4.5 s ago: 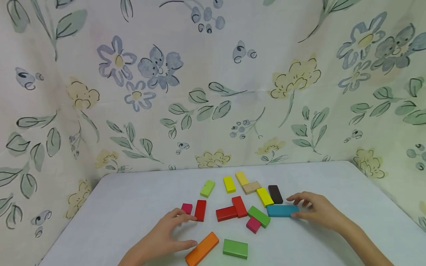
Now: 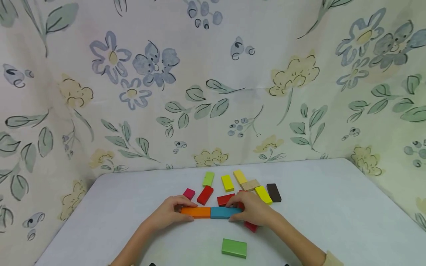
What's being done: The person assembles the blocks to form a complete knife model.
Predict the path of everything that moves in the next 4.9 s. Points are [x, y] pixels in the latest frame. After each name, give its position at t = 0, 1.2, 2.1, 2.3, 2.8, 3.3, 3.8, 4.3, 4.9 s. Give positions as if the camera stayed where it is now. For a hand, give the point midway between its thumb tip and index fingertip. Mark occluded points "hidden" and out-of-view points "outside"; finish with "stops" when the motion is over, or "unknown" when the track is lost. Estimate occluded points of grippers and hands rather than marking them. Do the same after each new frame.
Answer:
long blue block: [226, 213] [224, 210] [218, 208] stops
left hand: [195, 213] [210, 212] [204, 209] [200, 209] stops
right hand: [227, 216] [225, 212] [243, 202] [243, 203] [245, 207] [244, 210] [243, 209] [242, 208] [259, 217]

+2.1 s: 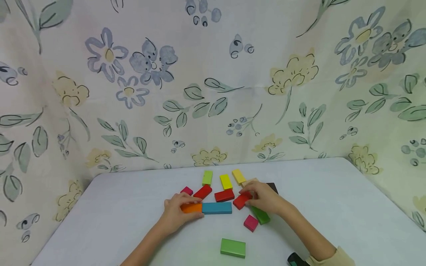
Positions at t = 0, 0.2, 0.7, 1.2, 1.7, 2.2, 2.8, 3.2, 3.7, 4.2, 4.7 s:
green block: [260, 215] [260, 215] [260, 215] [260, 215] [260, 215] [260, 215] [263, 220] [263, 216] [264, 207] stops
right hand: [241, 201] [242, 202] [244, 206] [243, 209] [242, 209] [240, 208] [258, 216] [262, 219] [265, 210] stops

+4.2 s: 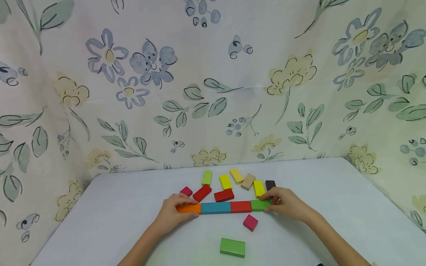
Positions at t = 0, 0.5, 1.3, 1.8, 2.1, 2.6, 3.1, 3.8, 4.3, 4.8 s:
dark brown block: [270, 185] [270, 185] [272, 190] [273, 191] [278, 195] [281, 204] stops
right hand: [263, 208] [263, 208] [271, 193] [272, 190] [279, 196] [284, 207] [282, 208] [282, 207] [281, 199] [251, 196]

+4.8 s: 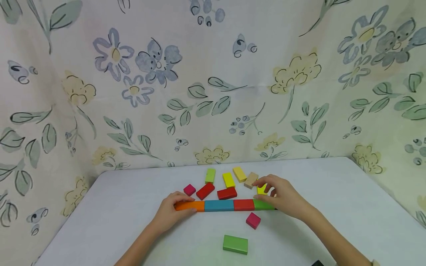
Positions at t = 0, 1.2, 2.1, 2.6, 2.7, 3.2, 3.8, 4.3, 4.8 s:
green block: [236, 245] [235, 244] [227, 220] [226, 218] [225, 219] [225, 218] stops
right hand: [254, 194] [233, 246] [224, 223] [222, 221] [223, 222] [224, 219] [224, 218] [225, 217] [228, 207]

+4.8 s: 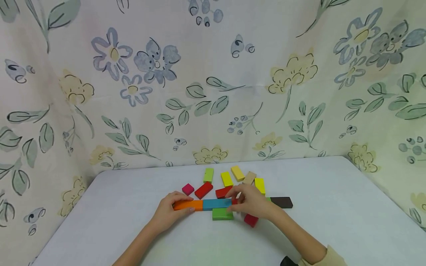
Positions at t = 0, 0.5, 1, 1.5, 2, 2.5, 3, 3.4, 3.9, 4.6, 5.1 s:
yellow block: [260, 185] [260, 185] [260, 185] [261, 188] [264, 188] [265, 188] [259, 184] [245, 193] [228, 210] [222, 220] [223, 225]
right hand: [226, 206] [243, 187] [254, 185] [261, 189] [264, 190] [262, 190] [256, 187] [241, 196] [224, 211] [218, 224] [217, 228]

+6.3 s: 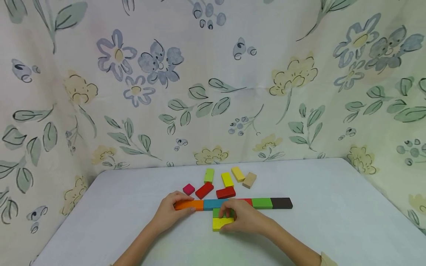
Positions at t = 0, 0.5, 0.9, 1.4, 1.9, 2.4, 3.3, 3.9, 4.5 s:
dark red block: [226, 192] [226, 192] [225, 193] [225, 193] [226, 190] [227, 204] [224, 232] [224, 236] [224, 236]
right hand: [219, 225] [224, 203] [224, 193] [224, 194] [224, 192] [224, 206] [220, 234] [221, 239] [220, 238]

